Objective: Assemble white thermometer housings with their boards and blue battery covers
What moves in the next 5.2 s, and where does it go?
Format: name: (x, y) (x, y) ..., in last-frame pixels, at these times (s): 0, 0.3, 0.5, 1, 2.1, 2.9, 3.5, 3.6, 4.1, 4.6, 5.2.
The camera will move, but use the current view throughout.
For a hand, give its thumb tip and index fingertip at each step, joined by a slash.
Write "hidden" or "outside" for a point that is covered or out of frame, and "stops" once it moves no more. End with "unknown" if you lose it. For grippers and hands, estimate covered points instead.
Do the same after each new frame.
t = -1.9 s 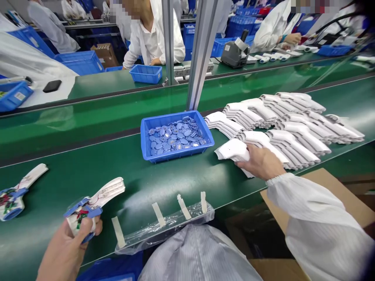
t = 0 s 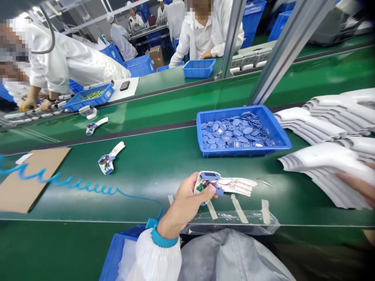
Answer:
thermometer housing half with circuit board: (220, 185) (214, 183) (212, 181) (217, 191) (195, 196) (172, 187) (165, 173) (178, 166) (197, 164) (204, 179) (191, 185)
white thermometer shell half: hidden (240, 194) (227, 193) (212, 197) (194, 198) (172, 187) (167, 174) (179, 169) (197, 168) (204, 181) (191, 188)
blue oval battery cover: hidden hidden hidden hidden hidden hidden (207, 139) (204, 158) (212, 165) (228, 180) (219, 190)
left hand: (219, 185)/(216, 179) (207, 174)/(218, 178) (213, 184)/(216, 177) (228, 202)/(222, 191) (219, 196)/(211, 190) (188, 182)/(180, 185) (188, 173)/(186, 170) (196, 172)/(194, 164) (206, 171)/(207, 164) (192, 165)/(191, 182) (179, 165)/(181, 182)

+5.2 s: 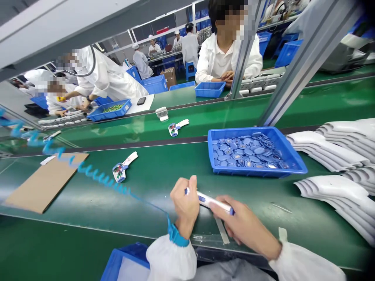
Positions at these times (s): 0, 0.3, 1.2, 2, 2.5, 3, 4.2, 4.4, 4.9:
thermometer housing half with circuit board: (208, 201) (201, 196) (180, 121) stops
white thermometer shell half: (208, 204) (201, 198) (180, 121) stops
blue oval battery cover: (231, 211) (221, 212) hidden hidden hidden hidden hidden hidden hidden
thermometer housing half with circuit board: (178, 127) (178, 127) (190, 122) (226, 208) (219, 218) (223, 215) (210, 217) (206, 218) (201, 225)
white thermometer shell half: (343, 190) (343, 190) (343, 190) (343, 190) hidden hidden (221, 213) stops
left hand: (191, 180)/(192, 198) (195, 171)/(189, 184) (191, 120)/(189, 122) (217, 206)/(220, 205) (225, 207)/(220, 205) (218, 195)/(224, 201) (239, 222)/(231, 208) (230, 218)/(228, 206) (228, 214)/(230, 207)
right hand: (212, 200)/(215, 212) (206, 199)/(206, 204) (263, 211)/(255, 203) (260, 215)/(257, 218) unknown

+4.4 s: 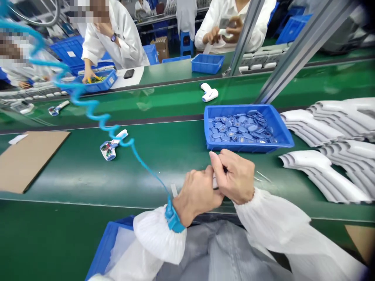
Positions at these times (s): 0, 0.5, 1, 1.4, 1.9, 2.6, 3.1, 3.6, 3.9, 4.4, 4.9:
thermometer housing half with circuit board: (216, 180) (214, 183) (219, 179) (223, 176) (216, 180) (213, 178) (193, 167) (192, 176) (203, 161) (206, 161) (210, 161)
white thermometer shell half: (215, 183) (214, 185) (219, 183) (222, 181) (216, 183) (213, 181) (194, 169) (191, 177) (203, 165) (205, 165) (210, 164)
blue oval battery cover: hidden hidden hidden hidden hidden hidden hidden (227, 126) (222, 157) stops
left hand: (223, 191)/(222, 180) (222, 187)/(224, 181) (223, 191)/(225, 187) (230, 186)/(221, 178) (225, 185)/(220, 174) (218, 186)/(209, 182) (192, 173)/(190, 169) (197, 164)/(194, 171) (207, 168)/(206, 161) (212, 170)/(211, 160) (214, 165)/(212, 161)
right hand: (212, 159)/(221, 180) (210, 158)/(220, 177) (205, 164)/(218, 179) (222, 158)/(218, 168) (207, 154)/(207, 171) (214, 151)/(215, 169) (216, 129)/(219, 131) (218, 127)/(221, 127) (223, 160)/(214, 153) (223, 159)/(209, 152) (219, 162)/(212, 151)

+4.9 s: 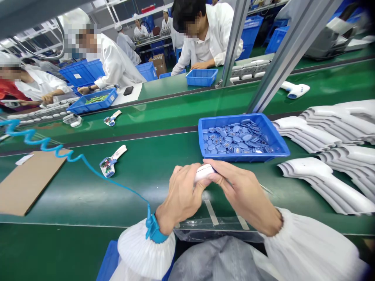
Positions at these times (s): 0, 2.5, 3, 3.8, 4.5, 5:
thermometer housing half with circuit board: (203, 172) (177, 109) stops
white thermometer shell half: (204, 175) (177, 108) stops
thermometer housing half with circuit board: (112, 119) (136, 115) hidden (222, 209) (226, 198) (222, 194)
white thermometer shell half: (321, 172) (321, 172) (321, 172) (321, 172) (268, 186) (233, 195)
left hand: (207, 176)/(206, 172) (141, 120)/(140, 121) (191, 202)/(185, 188) (227, 198)/(226, 192) (214, 182)/(215, 182) (215, 177)/(219, 181)

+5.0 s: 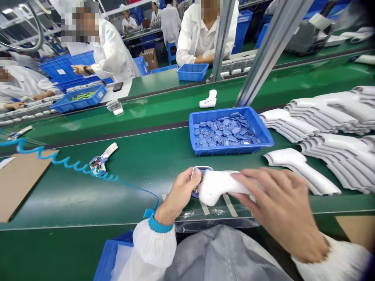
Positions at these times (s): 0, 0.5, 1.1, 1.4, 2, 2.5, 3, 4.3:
thermometer housing half with circuit board: (200, 178) (211, 175) (207, 184) (202, 185) (177, 169) (192, 180) (193, 180) (189, 186)
white thermometer shell half: (223, 185) (205, 182) (202, 188) (199, 189) (176, 170) (189, 179) (193, 181) (189, 189)
blue oval battery cover: hidden hidden hidden hidden hidden (201, 143) (203, 162) (213, 198)
left hand: (204, 169)/(210, 173) (217, 189)/(210, 175) (211, 190)/(204, 183) (198, 194)/(190, 191) (178, 172)/(175, 170) (189, 164)/(191, 171) (198, 174)/(199, 168) (172, 169)/(177, 180)
right hand: (240, 188)/(237, 176) (204, 173)/(204, 172) (195, 156)/(201, 175) (204, 149)/(207, 163) (207, 133)/(203, 135) (202, 142)/(197, 141) (201, 166)/(199, 154) (197, 180)/(199, 200)

